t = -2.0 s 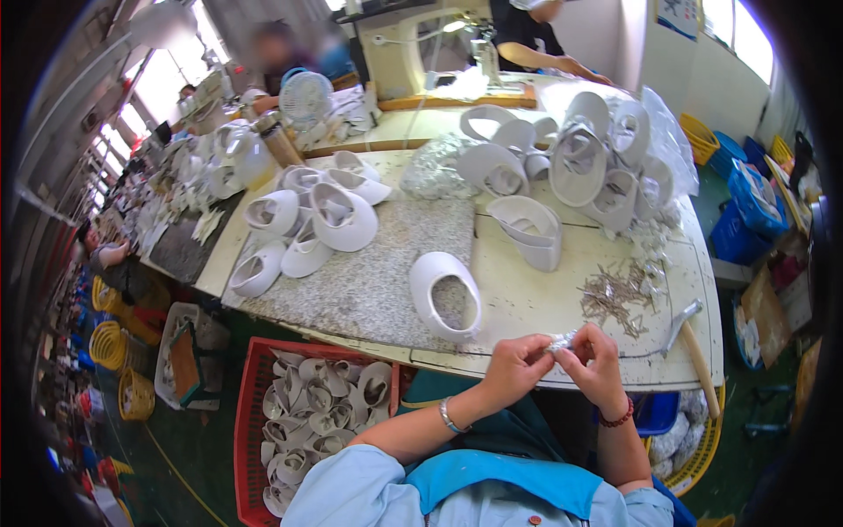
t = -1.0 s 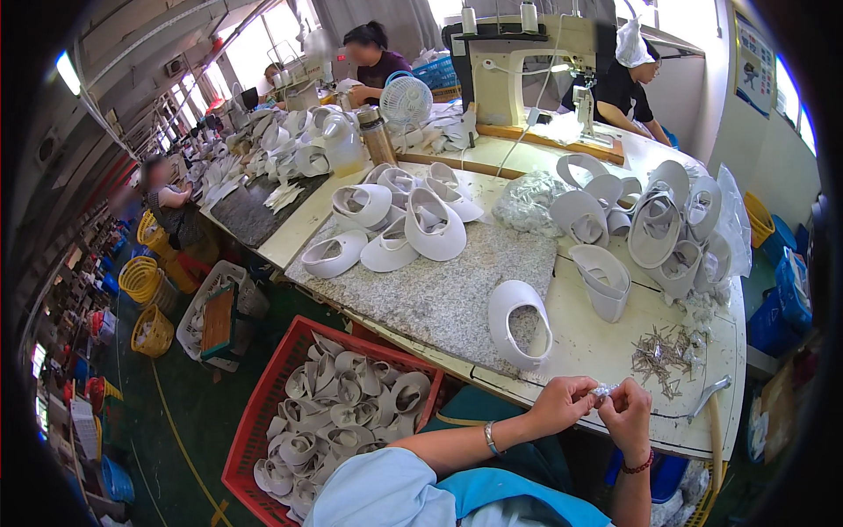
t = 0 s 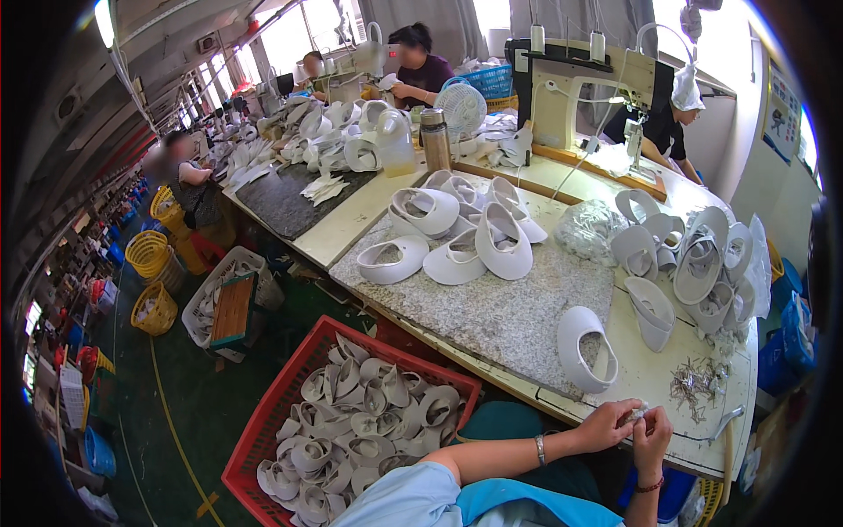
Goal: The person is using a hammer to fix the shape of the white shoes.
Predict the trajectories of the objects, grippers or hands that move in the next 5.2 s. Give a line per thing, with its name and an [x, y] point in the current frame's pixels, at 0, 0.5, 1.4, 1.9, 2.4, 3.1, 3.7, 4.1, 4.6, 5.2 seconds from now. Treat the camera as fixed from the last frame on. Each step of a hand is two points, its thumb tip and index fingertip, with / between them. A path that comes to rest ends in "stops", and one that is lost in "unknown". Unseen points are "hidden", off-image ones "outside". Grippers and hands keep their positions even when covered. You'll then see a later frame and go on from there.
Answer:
white shoe upper: [586, 349] [586, 349] [586, 349] [586, 349] [586, 349] [586, 349] [586, 349] [581, 310] [634, 366] [649, 404]
left hand: [631, 425]/[641, 405] [632, 427]/[639, 407] [633, 427]/[645, 409] [634, 414]/[638, 407] [633, 419]/[636, 414] [633, 427]/[634, 422] [628, 423]/[630, 417] [600, 336]/[589, 328] [619, 357]/[627, 333] [630, 397]/[634, 402]
right hand: [642, 421]/[645, 425] [644, 424]/[649, 428] [640, 423]/[648, 427] [639, 420]/[645, 410] [640, 422]/[639, 417] [637, 428]/[642, 421] [626, 422]/[636, 416] [631, 420]/[638, 415] [646, 407]/[652, 401] [647, 406]/[661, 402]

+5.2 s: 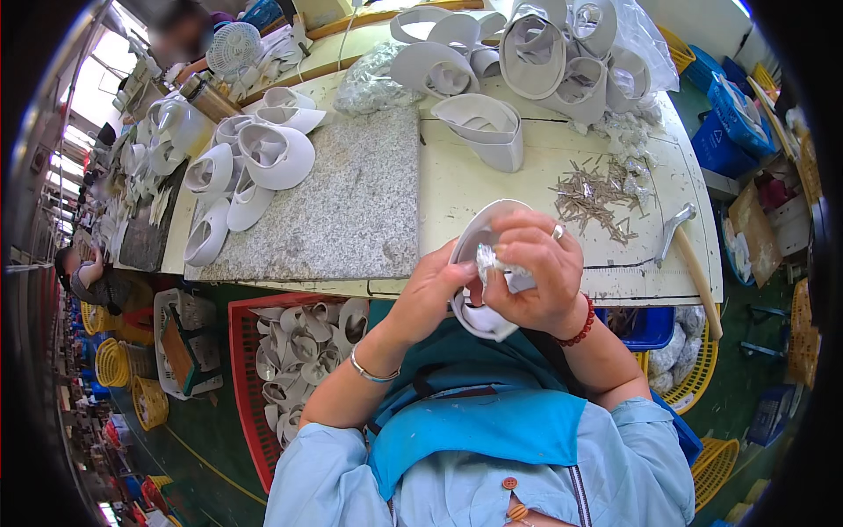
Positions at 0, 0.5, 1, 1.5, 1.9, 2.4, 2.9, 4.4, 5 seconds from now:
white shoe upper: [485, 263] [480, 273] [491, 260] [497, 252] [503, 251] [502, 249] [507, 251] [510, 257] [512, 256]
small crumpled silvery-white wad: [498, 263] [528, 287] [524, 269] [517, 265] [517, 265] [506, 261] [516, 264] [504, 279] [509, 274]
left hand: [465, 257]/[490, 256] [477, 262]/[490, 248] [481, 257]/[492, 244] [483, 274]/[485, 242] [480, 297]/[490, 252] [481, 282]/[483, 241] [491, 277]/[492, 238] [501, 287]/[501, 251] [501, 286]/[500, 250]
right hand: [498, 261]/[507, 255] [516, 294]/[525, 276] [511, 271]/[522, 258] [497, 264]/[511, 251] [495, 262]/[510, 251] [501, 270]/[505, 244] [508, 269]/[507, 249] [518, 277]/[515, 269] [518, 277]/[520, 273]

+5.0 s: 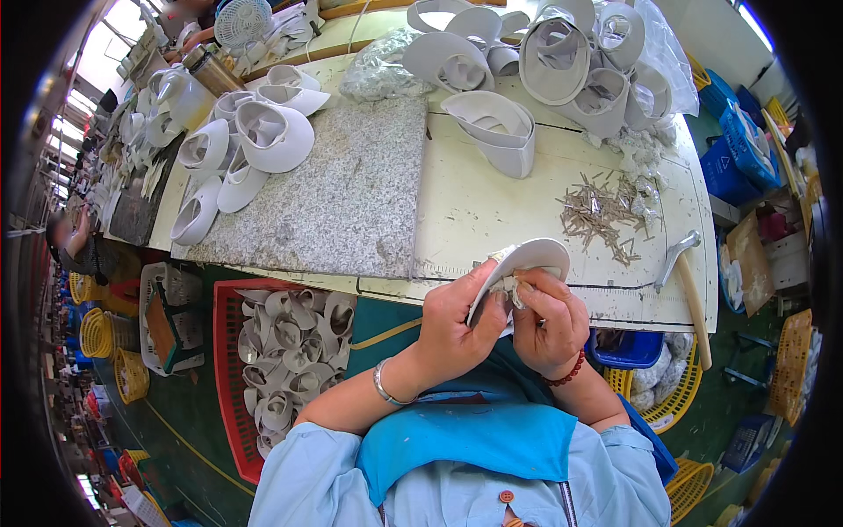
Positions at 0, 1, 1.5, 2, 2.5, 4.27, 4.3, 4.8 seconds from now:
white shoe upper: [516, 271] [519, 280] [519, 282] [519, 280] [517, 281] [522, 311] [522, 308] [533, 316]
small crumpled silvery-white wad: [510, 289] [523, 300] [524, 297] [530, 305] [530, 306] hidden hidden [538, 332]
left hand: [500, 299]/[503, 261] [515, 304]/[514, 270] [510, 301]/[514, 273] [510, 302]/[519, 286] [509, 305]/[518, 289] [530, 328]/[524, 306] stops
right hand: [519, 292]/[521, 289] [521, 291]/[531, 287] [530, 287]/[538, 275] [531, 291]/[539, 277] [530, 291]/[537, 276] [541, 316]/[557, 322] [542, 315]/[556, 321] [539, 312]/[562, 312]

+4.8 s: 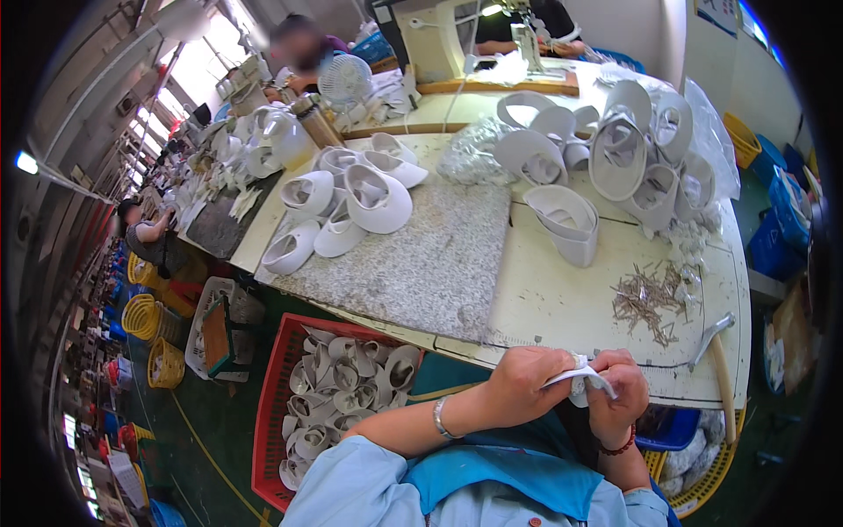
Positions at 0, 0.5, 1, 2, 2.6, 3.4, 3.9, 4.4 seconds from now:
white shoe upper: [577, 378] [496, 296] [455, 283] stops
hammer with wooden handle: [721, 369] [721, 369] [721, 369] [721, 369] [722, 364] [516, 327] [506, 316] [499, 306]
left hand: [574, 383]/[573, 369] [480, 326]/[484, 310] [444, 330]/[443, 305] [450, 330]/[452, 306] [449, 334]/[448, 306] [455, 337]/[453, 312] stops
right hand: [582, 376]/[601, 375] [518, 314]/[527, 310] [488, 331]/[468, 311] [484, 334]/[467, 299] [712, 350]/[720, 321] [521, 304]/[511, 315] [500, 307]/[506, 315] [502, 303]/[507, 288]

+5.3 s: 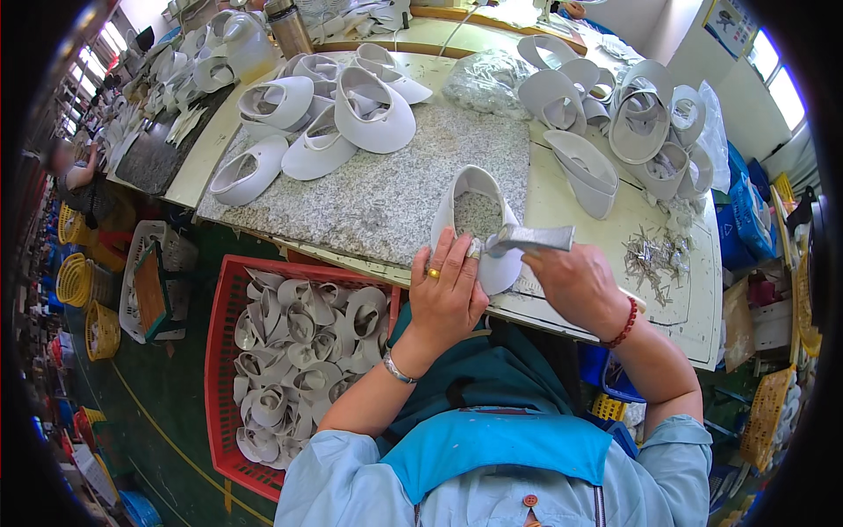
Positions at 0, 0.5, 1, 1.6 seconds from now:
hammer with wooden handle: [556, 260] [561, 269] [576, 262] [589, 255]
left hand: [476, 285]/[472, 256] [477, 286]/[472, 254] [467, 284]/[473, 251] [469, 276]/[461, 234]
right hand: [531, 266]/[524, 249] [535, 266]/[528, 248] [533, 271]/[531, 251] [532, 249]/[529, 233]

